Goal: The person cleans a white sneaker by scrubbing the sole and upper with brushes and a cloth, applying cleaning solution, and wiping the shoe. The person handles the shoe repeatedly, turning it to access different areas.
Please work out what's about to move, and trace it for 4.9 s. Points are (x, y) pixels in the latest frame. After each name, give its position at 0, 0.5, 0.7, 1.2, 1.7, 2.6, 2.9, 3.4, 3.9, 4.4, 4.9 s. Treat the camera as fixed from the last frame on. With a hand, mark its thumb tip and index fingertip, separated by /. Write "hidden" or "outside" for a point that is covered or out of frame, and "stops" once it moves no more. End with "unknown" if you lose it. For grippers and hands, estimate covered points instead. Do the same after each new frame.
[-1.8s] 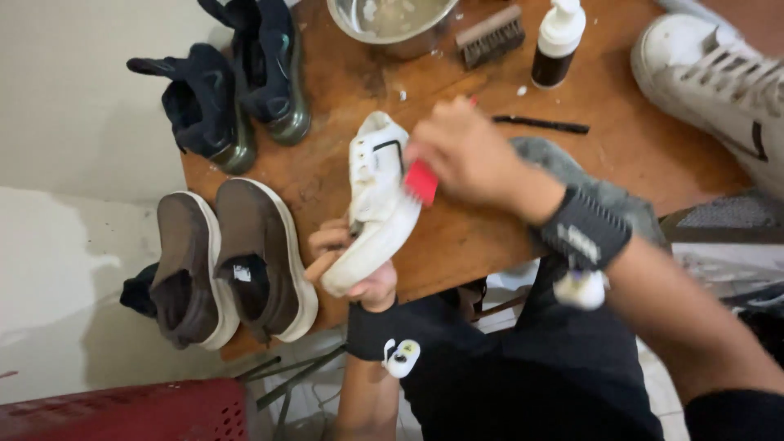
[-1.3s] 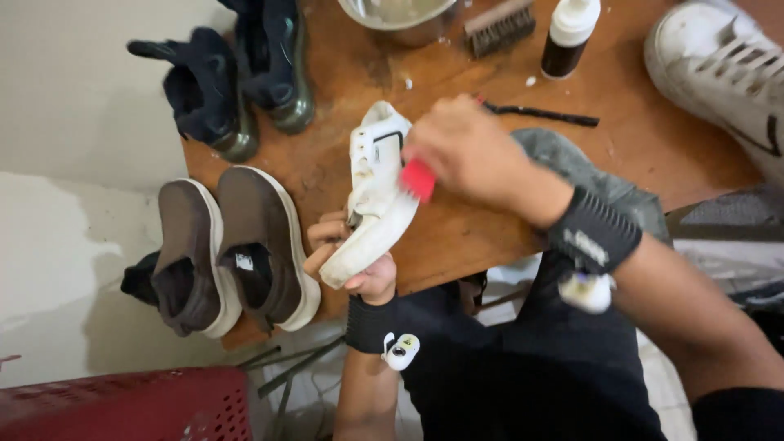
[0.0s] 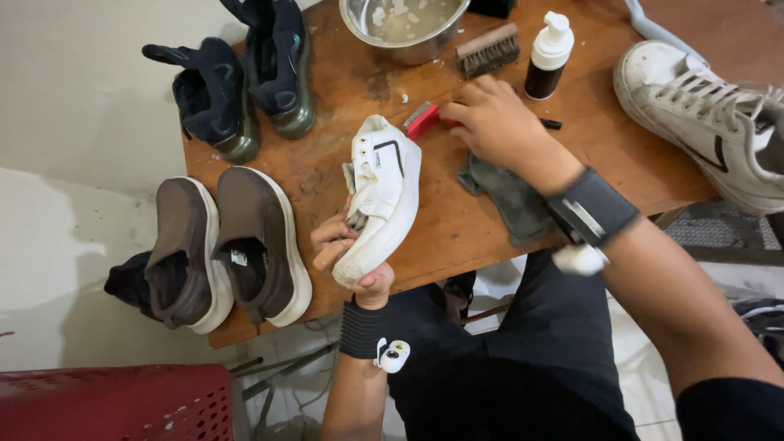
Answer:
white sneaker with loosened laces: (381, 200) (393, 201) (404, 191) (399, 184) (392, 183) (362, 209) (367, 200) (363, 196) (394, 198) (407, 206) (396, 195)
gray cloth: (511, 194) (509, 190) (392, 262) (426, 228) (365, 266) (366, 204) (408, 154) (391, 162) (459, 185) (472, 168) (472, 168)
left hand: (368, 288)/(348, 245) (395, 287)/(370, 245) (405, 282)/(383, 241) (416, 272)/(396, 234) (381, 282)/(368, 243) (327, 293)/(322, 254) (332, 280)/(329, 246) (324, 288)/(321, 253) (416, 265)/(388, 223) (438, 233)/(405, 188) (433, 207)/(411, 170)
right hand: (452, 136)/(451, 118) (510, 182)/(501, 160) (379, 307)/(378, 290) (443, 237)/(431, 230) (364, 298)/(353, 266) (377, 178)/(369, 164) (409, 121)/(411, 119) (394, 146)/(396, 135) (454, 200)/(419, 157) (445, 215)/(435, 187) (516, 87)/outside

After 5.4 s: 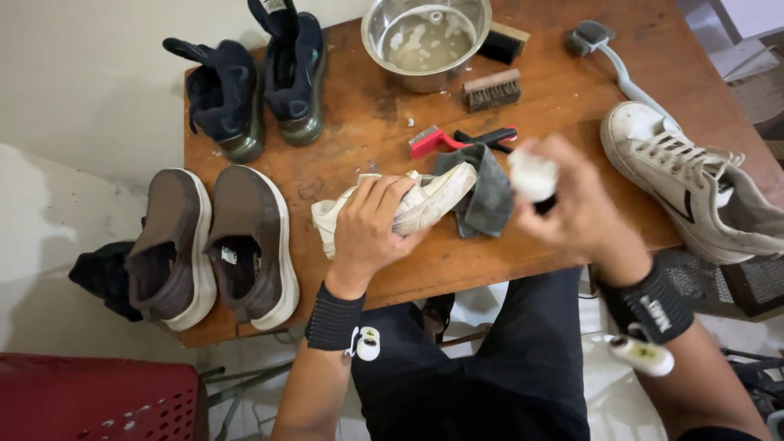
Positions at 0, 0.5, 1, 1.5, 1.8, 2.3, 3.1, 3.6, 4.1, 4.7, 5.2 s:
white sneaker with loosened laces: (402, 206) (402, 210) (396, 210) (397, 222) (395, 223) (371, 206) (368, 201) (377, 192) (386, 203) (363, 215) (377, 215)
red and black handled brush: (463, 143) (463, 143) (463, 143) (463, 143) (463, 143) (463, 143) (463, 143) (447, 130) (493, 149) (474, 166) (500, 123)
foam cleaner pump bottle: (535, 180) (503, 195) (502, 201) (495, 218) (490, 225) (558, 100) (554, 87) stops
left hand: (431, 219)/(414, 184) (437, 221)/(415, 187) (431, 227)/(406, 195) (423, 243)/(399, 212) (423, 251)/(393, 219) (396, 223)/(354, 208) (402, 214)/(357, 213) (406, 210)/(377, 175) (408, 221)/(402, 174) (415, 226)/(408, 192) (414, 229)/(409, 192)
right hand: (513, 207)/(521, 146) (499, 201)/(472, 176) (493, 207)/(478, 173) (478, 226)/(466, 196) (472, 229)/(458, 203) (530, 112)/(581, 40) (549, 74)/(611, 18) (449, 140)/(448, 127) (444, 165)/(478, 152) (427, 172)/(444, 193) (461, 132)/(491, 164)

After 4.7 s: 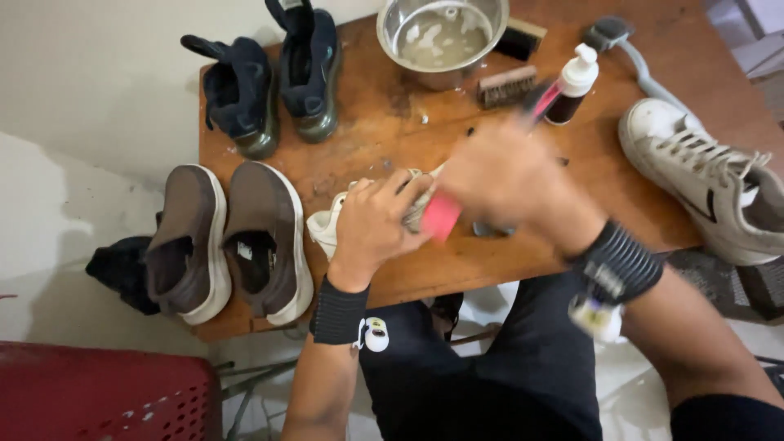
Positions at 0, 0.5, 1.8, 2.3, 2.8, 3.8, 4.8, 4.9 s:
white sneaker with loosened laces: (382, 208) (396, 208) (396, 212) (393, 205) (397, 202) (409, 202) (406, 212) (387, 210)
red and black handled brush: (496, 159) (523, 117) (534, 110) (506, 159) (492, 178) (525, 136) (533, 102) (504, 141)
right hand: (449, 165)/(465, 187) (483, 125)/(513, 158) (468, 115)/(495, 144) (473, 165)/(454, 177) (443, 189)/(451, 206) (470, 154)/(493, 171) (458, 107)/(505, 130) (440, 159)/(458, 171)

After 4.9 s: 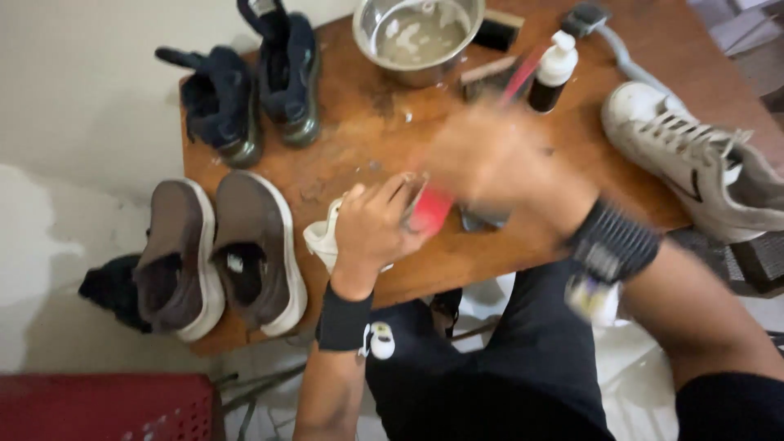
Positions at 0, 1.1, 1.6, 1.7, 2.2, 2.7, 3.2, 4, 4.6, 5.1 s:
white sneaker with loosened laces: (374, 214) (401, 214) (391, 216) (389, 215) (391, 208) (392, 210) (387, 209) (393, 202) (398, 201) (400, 203)
red and black handled brush: (483, 137) (501, 115) (486, 147) (486, 144) (503, 148) (500, 163) (503, 149) (509, 129) (537, 88) (522, 107)
left hand: (432, 214)/(418, 181) (432, 242)/(412, 205) (427, 252)/(405, 217) (425, 258)/(403, 213) (436, 225)/(415, 205) (428, 230)/(408, 208) (428, 226)/(406, 202) (428, 225)/(407, 200) (433, 218)/(415, 200) (435, 224)/(411, 207)
right hand: (421, 159)/(440, 170) (454, 105)/(505, 118) (417, 146)/(472, 172) (415, 140)/(480, 165) (435, 157)/(488, 180) (448, 177)/(508, 202) (430, 157)/(489, 179) (441, 130)/(510, 143) (465, 96)/(519, 122) (450, 99)/(517, 122)

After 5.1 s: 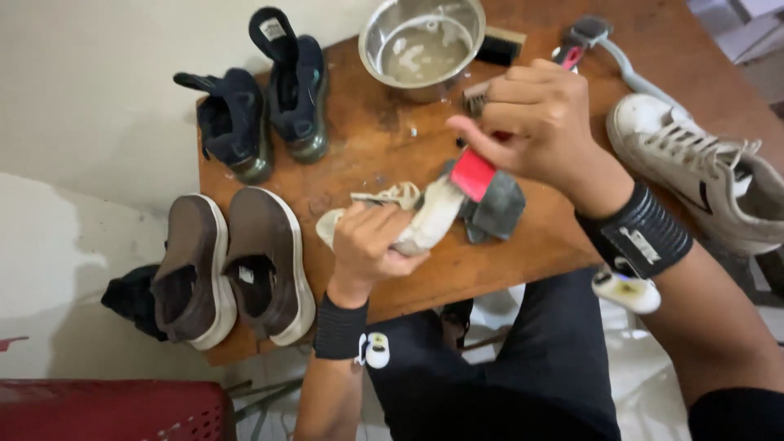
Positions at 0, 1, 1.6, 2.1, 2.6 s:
white sneaker with loosened laces: (399, 218) (385, 220) stops
red and black handled brush: (514, 125) (505, 120) (495, 119) (486, 117) (489, 115)
left hand: (434, 239)/(410, 222) (430, 230)/(414, 198) (434, 222)/(417, 201) (429, 221)/(414, 199) (423, 220)/(403, 206)
right hand: (443, 119)/(510, 140) (454, 124)/(477, 149) (445, 126)/(478, 144) (436, 125)/(469, 147) (431, 116)/(473, 140)

